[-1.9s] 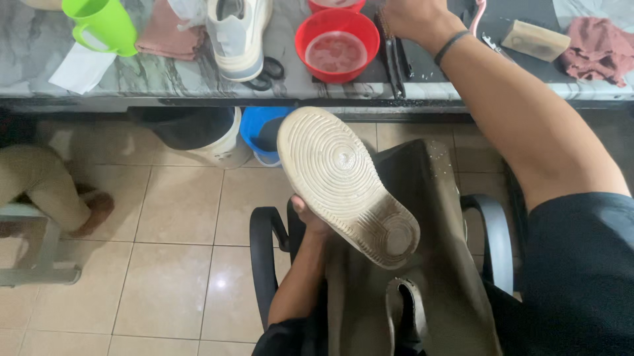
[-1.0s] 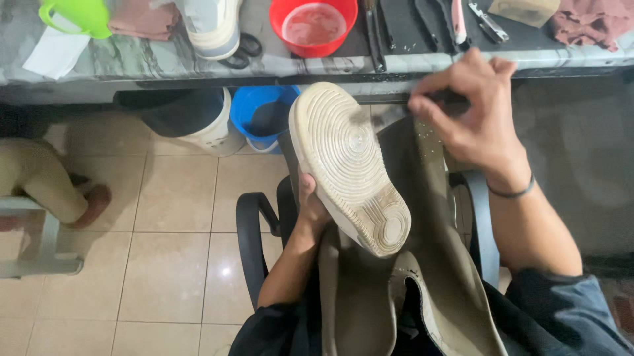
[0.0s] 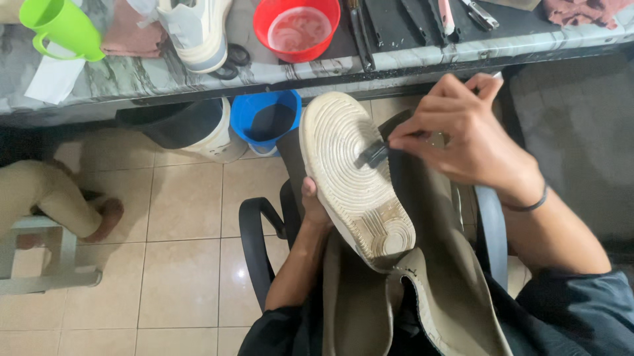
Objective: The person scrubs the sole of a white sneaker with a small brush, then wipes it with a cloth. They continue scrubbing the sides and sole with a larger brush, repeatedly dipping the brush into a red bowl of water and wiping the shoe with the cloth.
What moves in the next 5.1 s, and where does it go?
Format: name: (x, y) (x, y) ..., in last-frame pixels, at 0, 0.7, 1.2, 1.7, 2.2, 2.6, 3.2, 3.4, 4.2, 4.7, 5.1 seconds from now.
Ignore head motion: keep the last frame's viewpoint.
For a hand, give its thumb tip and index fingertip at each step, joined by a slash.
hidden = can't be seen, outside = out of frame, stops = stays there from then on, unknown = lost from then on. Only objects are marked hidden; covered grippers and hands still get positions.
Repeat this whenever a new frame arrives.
white sneaker with ribbed cream sole: (355, 181) (352, 183) (354, 183) (355, 182) (355, 180) (357, 177) (358, 177) (352, 172) (364, 185) (364, 180) (368, 181)
small black brush: (392, 143) (391, 147) (393, 148) (394, 151) (396, 148) (400, 125) (401, 130) (417, 101) (389, 141) (399, 108) (399, 89)
left hand: (312, 187)/(345, 155) (300, 180)/(335, 150) (303, 180)/(338, 151) (312, 182)/(345, 153) (321, 187)/(348, 155) (319, 182)/(344, 154) (316, 187)/(342, 155) (313, 183)/(340, 162) (325, 180)/(350, 159) (322, 175)/(361, 161) (328, 174)/(364, 158)
right hand: (390, 144)/(398, 142) (385, 149)/(392, 144) (388, 152)/(390, 145) (389, 156)/(390, 150) (392, 157)/(392, 149) (396, 131)/(405, 122) (402, 136)/(408, 128) (409, 120)/(416, 113) (393, 139)/(402, 135) (391, 117)/(406, 115) (373, 86)/(406, 94)

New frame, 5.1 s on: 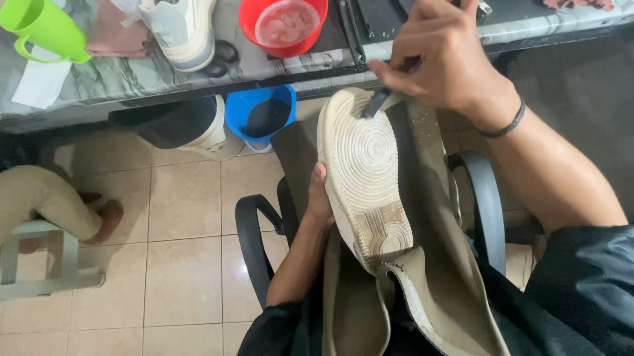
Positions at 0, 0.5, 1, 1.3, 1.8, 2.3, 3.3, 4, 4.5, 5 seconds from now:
white sneaker with ribbed cream sole: (364, 178) (354, 169) (350, 168) (348, 170) (329, 156) (320, 152) (315, 155) (312, 151) (306, 155) (301, 157)
small black brush: (390, 85) (384, 151) (429, 98) (398, 140) (396, 134) (366, 160) (359, 183) (356, 176) (354, 173) (378, 122)
left hand: (323, 172)/(360, 155) (318, 177)/(327, 146) (308, 177)/(333, 159) (311, 177)/(321, 149) (331, 194)/(285, 140) (324, 201)/(279, 148) (300, 203)/(287, 147) (289, 198)/(293, 145) (279, 193)/(293, 144) (269, 191)/(288, 145)
right hand: (363, 82)/(397, 90) (371, 130)/(401, 145) (400, 98)/(426, 114) (388, 117)/(408, 133) (387, 145)/(394, 142) (365, 165)/(368, 162) (354, 186)/(357, 183) (350, 184)/(353, 182) (350, 178)/(353, 175) (374, 128)/(376, 124)

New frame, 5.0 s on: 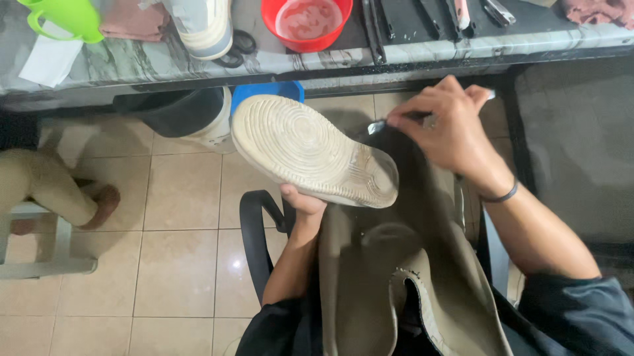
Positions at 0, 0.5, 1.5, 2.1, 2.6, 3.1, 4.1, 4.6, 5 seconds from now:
white sneaker with ribbed cream sole: (312, 152) (318, 152) (340, 157) (344, 155) (366, 183) (374, 183) (369, 182) (361, 166) (357, 162)
small black brush: (396, 122) outside (398, 157) (372, 158) (360, 132) (377, 87) (364, 138) (368, 163) (382, 135)
left hand: (277, 185)/(299, 139) (277, 181)/(302, 140) (292, 161)/(304, 127) (320, 168)/(315, 128) (317, 156)/(354, 139) (335, 158)/(373, 148) (331, 144)/(362, 136) (318, 144)/(345, 126) (309, 147)/(336, 125)
right hand: (392, 128)/(394, 124) (383, 2)/outside (398, 162)/(399, 157) (369, 158)/(374, 154) (334, 109)/(375, 115) (351, 76)/(388, 85) (338, 127)/(381, 132) (349, 140)/(386, 151) (358, 118)/(393, 136)

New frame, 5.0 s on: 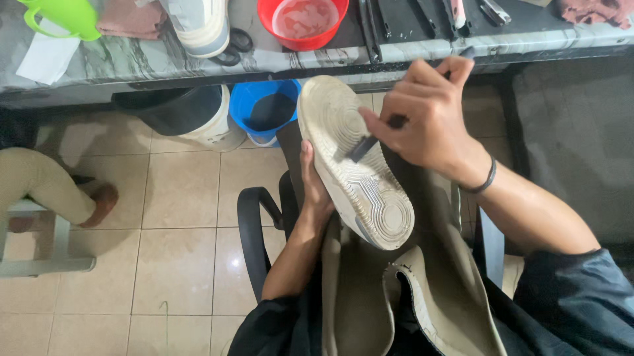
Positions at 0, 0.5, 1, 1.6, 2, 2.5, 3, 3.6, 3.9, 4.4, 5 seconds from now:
white sneaker with ribbed cream sole: (354, 164) (350, 167) (345, 159) (340, 159) (336, 170) (336, 176) (336, 175) (344, 169) (341, 165) (359, 184) (366, 190)
small black brush: (376, 137) (371, 146) (360, 174) (372, 163) (392, 164) (408, 140) (424, 116) (388, 152) (389, 156) (375, 120) (374, 97)
left hand: (306, 149)/(333, 127) (300, 152)/(327, 125) (298, 155)/(322, 131) (290, 165)/(304, 134) (292, 172)/(305, 139) (290, 177)/(306, 141) (290, 183)/(311, 142) (285, 180)/(312, 139) (296, 170)/(325, 136) (308, 158)/(345, 137) (321, 159)/(355, 147)
right hand: (353, 121)/(388, 139) (353, 125)/(385, 143) (352, 145)/(377, 161) (373, 130)/(399, 151) (387, 130)/(409, 153) (402, 110)/(427, 138) (401, 105)/(424, 130) (377, 129)/(398, 147) (382, 129)/(401, 146) (358, 98)/(393, 112) (339, 94)/(379, 92)

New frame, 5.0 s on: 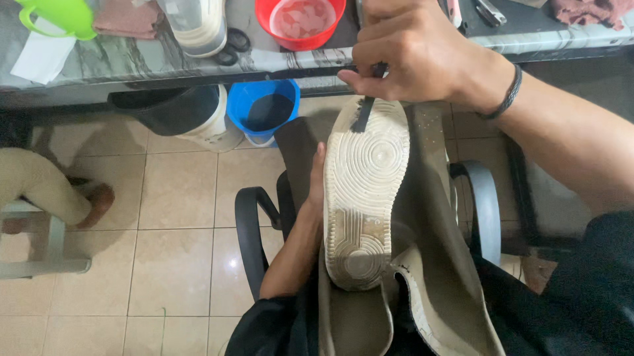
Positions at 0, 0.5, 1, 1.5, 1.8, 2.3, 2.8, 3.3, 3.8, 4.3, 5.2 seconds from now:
white sneaker with ribbed cream sole: (364, 190) (359, 191) (360, 180) (357, 175) (356, 169) (335, 153) (331, 153) (323, 150) (319, 147) (324, 151) (342, 167)
small black brush: (371, 97) (362, 181) (360, 92) (359, 12) (408, 116) (391, 151) (357, 160) (352, 158) (362, 152) (408, 116) (390, 123)
left hand: (318, 159)/(353, 147) (327, 149)/(355, 143) (322, 147)/(358, 137) (320, 152)/(354, 139) (335, 159)/(340, 121) (316, 167)/(291, 124) (317, 175)/(279, 143) (301, 173)/(265, 138) (283, 185)/(264, 152) (279, 184)/(270, 150) (283, 159)/(328, 128)
right hand: (336, 94)/(376, 92) (330, 162)/(368, 159) unknown

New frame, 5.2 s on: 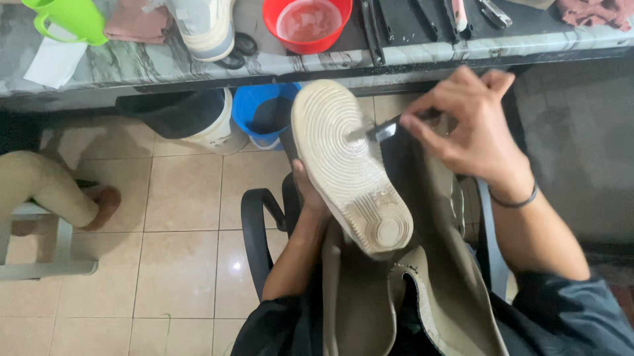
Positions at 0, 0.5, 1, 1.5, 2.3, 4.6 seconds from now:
white sneaker with ribbed cream sole: (349, 169) (364, 191) (366, 197) (358, 178) (352, 169) (349, 155)
small black brush: (398, 125) (366, 129) (368, 113) (372, 152) (398, 137) outside
left hand: (290, 160)/(335, 130) (309, 158)/(348, 137) (323, 155)/(359, 143) (311, 153)/(350, 133) (299, 167)/(331, 131) (304, 163)/(312, 130)
right hand: (403, 130)/(412, 126) (335, 123)/(377, 115) (340, 106)/(379, 101) (352, 135)/(388, 138) (387, 117)/(416, 128) unknown

